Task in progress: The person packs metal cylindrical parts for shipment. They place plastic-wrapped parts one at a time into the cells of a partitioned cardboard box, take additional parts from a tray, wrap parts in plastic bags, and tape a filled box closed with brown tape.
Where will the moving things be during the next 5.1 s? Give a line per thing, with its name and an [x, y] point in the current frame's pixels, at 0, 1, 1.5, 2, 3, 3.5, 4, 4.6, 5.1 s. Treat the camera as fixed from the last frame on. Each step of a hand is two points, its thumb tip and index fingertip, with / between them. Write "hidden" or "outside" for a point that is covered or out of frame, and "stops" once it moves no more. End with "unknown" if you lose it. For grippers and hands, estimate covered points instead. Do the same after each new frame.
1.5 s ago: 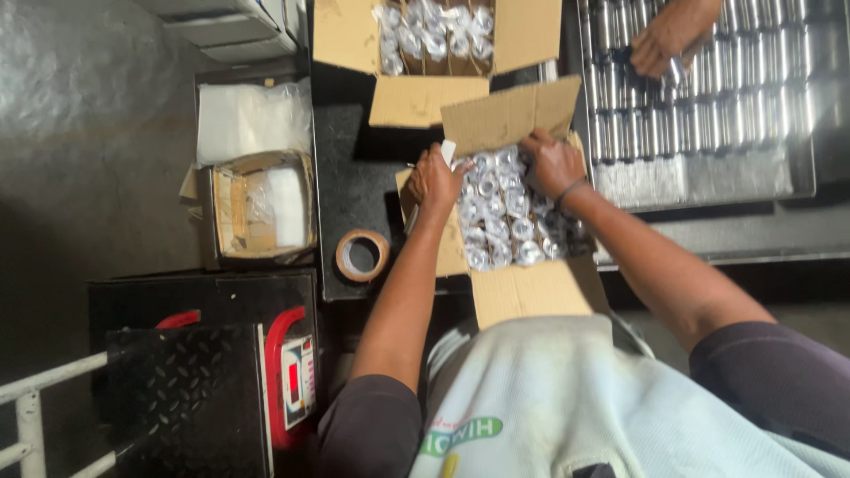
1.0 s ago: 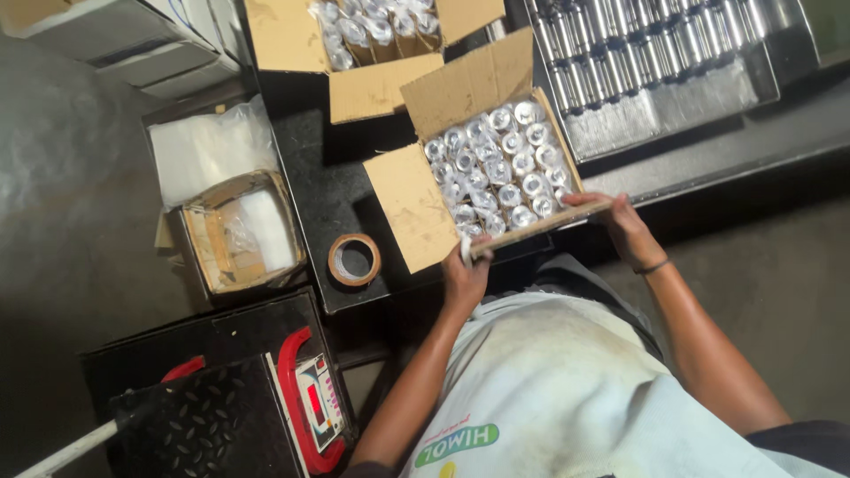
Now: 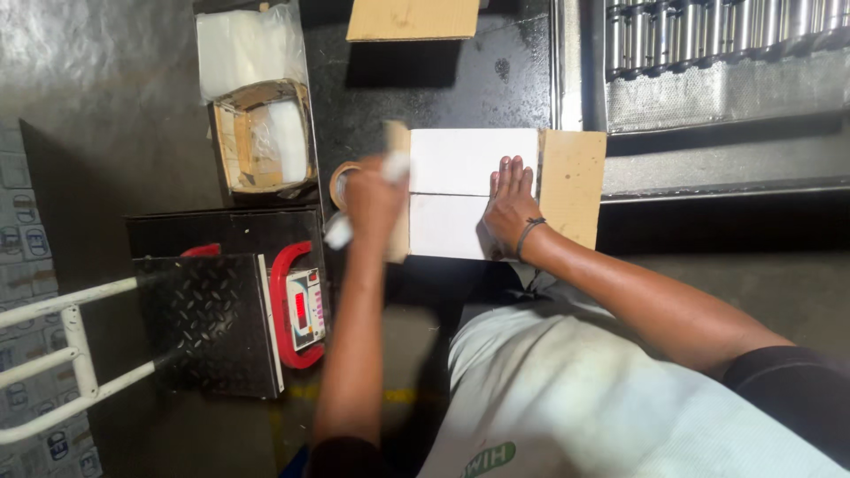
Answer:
white cardboard box full of parts: [474, 194] [503, 191] [503, 187] [497, 181] [496, 192] [490, 193] [477, 180] [485, 178] [485, 178]
brown tape roll: [347, 186] [347, 186] [465, 141] [481, 170] [475, 197] [474, 296] [489, 276] [502, 258] [365, 202]
folded bundle of plastic bags: [369, 199] [448, 235] [481, 220] [449, 221] [462, 230] [474, 296] [459, 287] [443, 278] [435, 280]
left hand: [413, 185]/[389, 164] [504, 207]/[501, 184] [516, 206]/[495, 183] [507, 202]/[496, 170] [511, 204]/[466, 191] [499, 292]/[493, 275] [508, 238]/[490, 237] [462, 275]/[459, 273] [440, 256]/[439, 258]
right hand: [497, 216]/[497, 167] [423, 173]/[408, 153] [507, 150]/[496, 136] [502, 208]/[504, 203] [492, 126]/[493, 125] [427, 145]/[465, 131] [441, 255]/[440, 221] [490, 241]/[496, 248] [386, 233]/[375, 228]

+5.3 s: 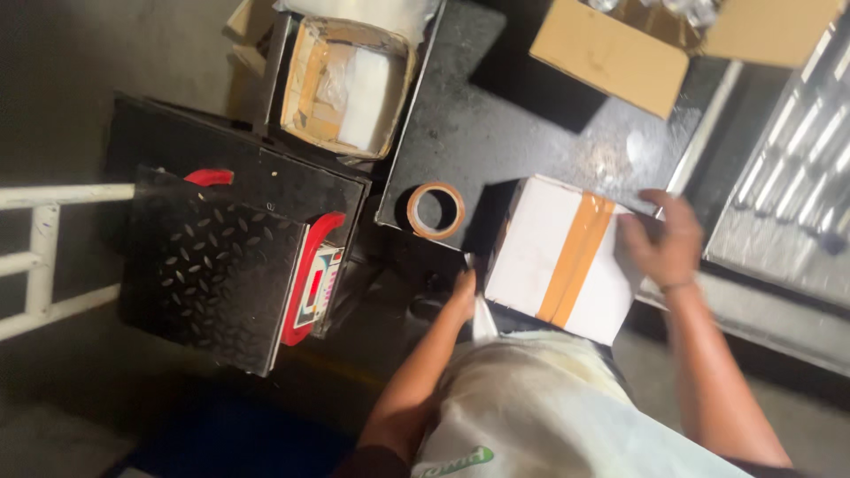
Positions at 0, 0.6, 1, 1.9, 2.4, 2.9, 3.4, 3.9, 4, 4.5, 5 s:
white cardboard box full of parts: [564, 259] [418, 251] [251, 242] [238, 229] [402, 373] outside outside outside outside outside outside
folded bundle of plastic bags: [478, 303] [389, 322] [338, 311] [218, 286] [442, 385] outside outside outside outside outside outside
left hand: [485, 276]/[481, 278] [394, 316]/[393, 305] [280, 293]/[267, 297] [223, 277]/[217, 277] [437, 383]/[445, 372] outside outside outside outside outside outside
right hand: [625, 219]/[641, 199] [487, 120]/[482, 139] [273, 103]/[282, 120] [257, 133]/[251, 149] [333, 359]/[342, 365] outside outside outside outside outside outside

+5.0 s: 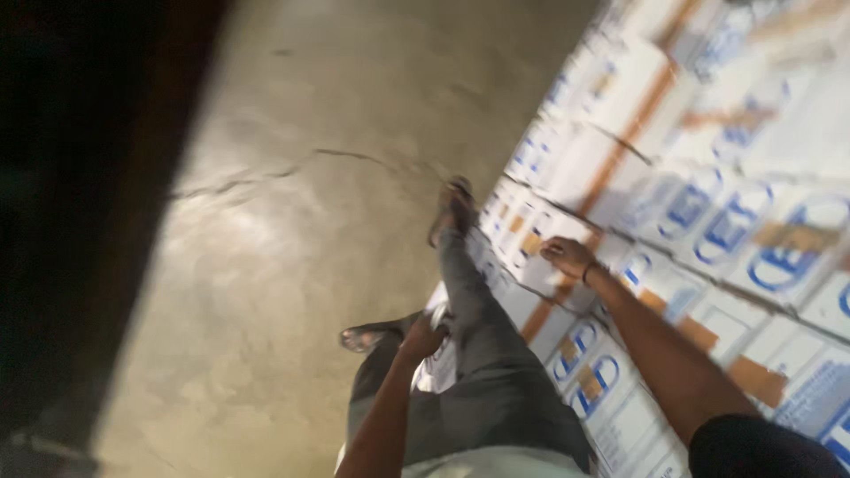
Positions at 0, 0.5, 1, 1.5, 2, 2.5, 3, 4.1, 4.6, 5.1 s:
folded bundle of plastic bags: [436, 325] outside outside outside outside outside hidden outside outside outside
left hand: [452, 324]/[451, 308] outside outside outside outside outside outside outside outside outside
right hand: [532, 253]/[539, 250] [325, 347]/[329, 340] [162, 404]/[171, 394] outside outside outside outside outside outside outside

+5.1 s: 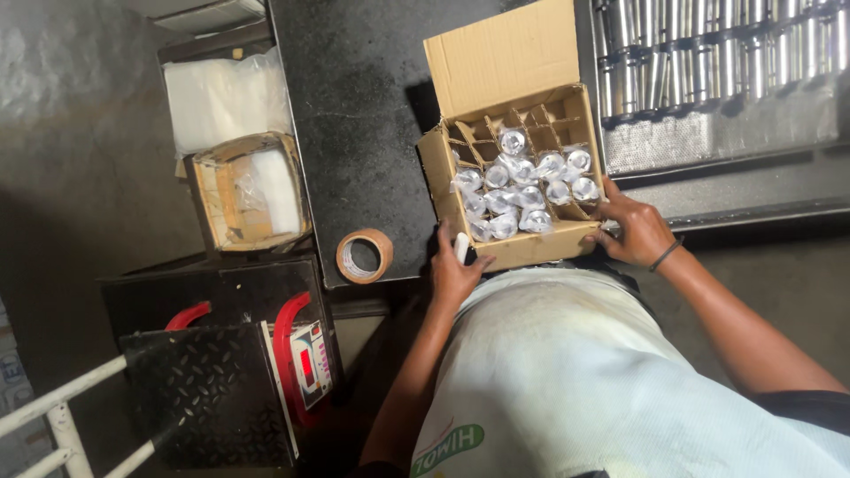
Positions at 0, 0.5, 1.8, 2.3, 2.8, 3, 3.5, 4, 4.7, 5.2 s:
folded bundle of plastic bags: [460, 252] [443, 195] [479, 222] [479, 247] [517, 232] [541, 232] [507, 220] [487, 204] [529, 224] [481, 244]
metal cylindrical part: hidden hidden hidden hidden hidden hidden [631, 90] [604, 84] [571, 176] [584, 204]
clear plastic bag: hidden hidden hidden hidden hidden [552, 194] [570, 184] [507, 182] [518, 145] [559, 194]
left hand: [492, 255]/[444, 217] [475, 169]/[461, 159] [535, 211]/[497, 180] [475, 222]/[483, 198] [522, 199]/[514, 182] [531, 193]/[539, 176] [532, 173]/[529, 177] [508, 193]/[493, 197] [540, 224]/[544, 198] [474, 192]/[480, 204]
right hand: [585, 240]/[594, 217] [576, 244]/[583, 211] [579, 190]/[586, 157] [573, 236]/[576, 220] [544, 235]/[560, 216] [577, 178]/[578, 175] [586, 169]/[589, 171] [589, 127]/[616, 95] [602, 176]/[576, 196] [581, 213]/[583, 177]

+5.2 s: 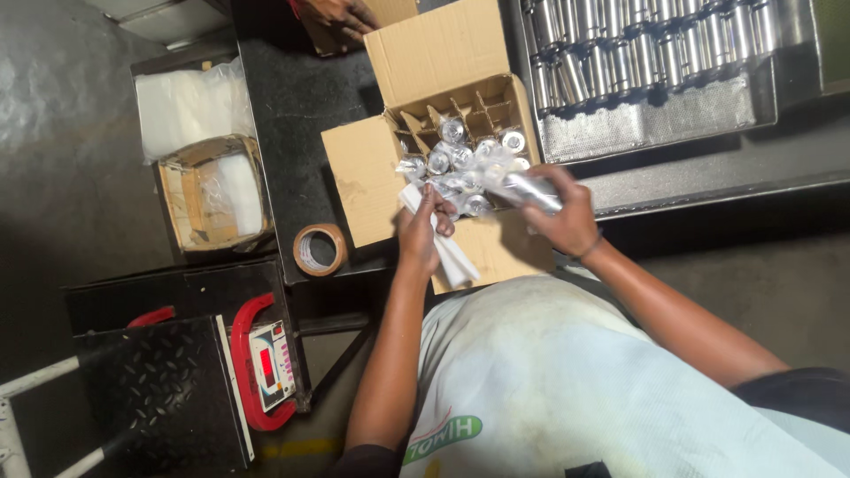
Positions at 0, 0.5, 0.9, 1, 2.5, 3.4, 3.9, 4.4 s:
folded bundle of plastic bags: [437, 236] [457, 238] [460, 182] [483, 188] [459, 242] [470, 238] [479, 172] [460, 173]
metal cylindrical part: [529, 191] [500, 199] stops
metal cylindrical part: hidden [522, 171] [546, 177] [524, 185] [525, 170] [523, 176] [517, 164] [517, 164]
clear plastic bag: hidden hidden [506, 207] [506, 208] [525, 176] [523, 176] [517, 164] [517, 164]
clear plastic bag: hidden hidden hidden hidden hidden hidden [509, 205] [482, 162]
left hand: [427, 186]/[435, 198] [473, 213]/[472, 204] [489, 186]/[487, 187] [500, 188]/[499, 189] [462, 199]/[465, 202] [481, 210]/[482, 202] [494, 175]/[492, 177] [472, 166]/[463, 183]
right hand: [527, 201]/[527, 167] [513, 194]/[516, 177] [520, 198]/[529, 181] [512, 205]/[506, 173] [524, 196]/[531, 180] [506, 212]/[518, 195] [515, 190]/[516, 167] [578, 91]/[612, 73]

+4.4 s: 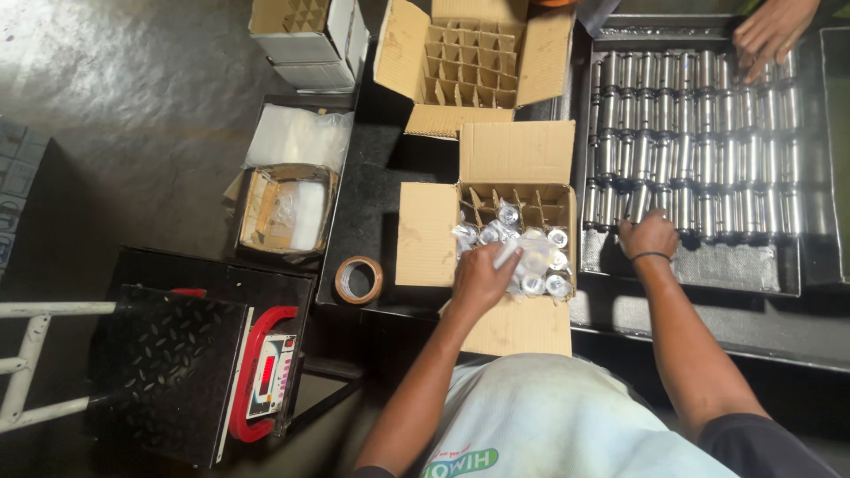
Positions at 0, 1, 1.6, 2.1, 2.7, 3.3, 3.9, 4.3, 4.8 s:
folded bundle of plastic bags: [505, 255] [451, 303] [452, 326] [482, 299] [473, 258] [524, 280] [456, 320] [485, 304] [467, 273]
metal cylindrical part: [639, 206] [476, 215] [473, 222] [467, 226] stops
metal cylindrical part: hidden hidden hidden [618, 205] [642, 219] [518, 261] [468, 207] stops
clear plastic bag: [529, 250] [464, 217] [474, 227] [467, 226] stops
clear plastic bag: hidden hidden hidden hidden [509, 252] [492, 240] [468, 207] stops
clear plastic bag: hidden hidden hidden hidden hidden hidden hidden [477, 265] [516, 249]
left hand: [518, 252]/[505, 265] [440, 256]/[447, 272] [450, 283]/[449, 289] [471, 271]/[478, 259] [488, 260]/[478, 259] [528, 277]/[531, 264] [466, 286]/[461, 285] [473, 278]/[480, 262] [505, 258]/[492, 258]
right hand: [622, 223]/[655, 217] [480, 225]/[478, 205] [469, 239]/[468, 212] [491, 274]/[495, 263] [599, 245]/[629, 226] [547, 286]/[539, 261] [472, 218]/[480, 175] [498, 278]/[503, 275] [576, 248]/[588, 205]

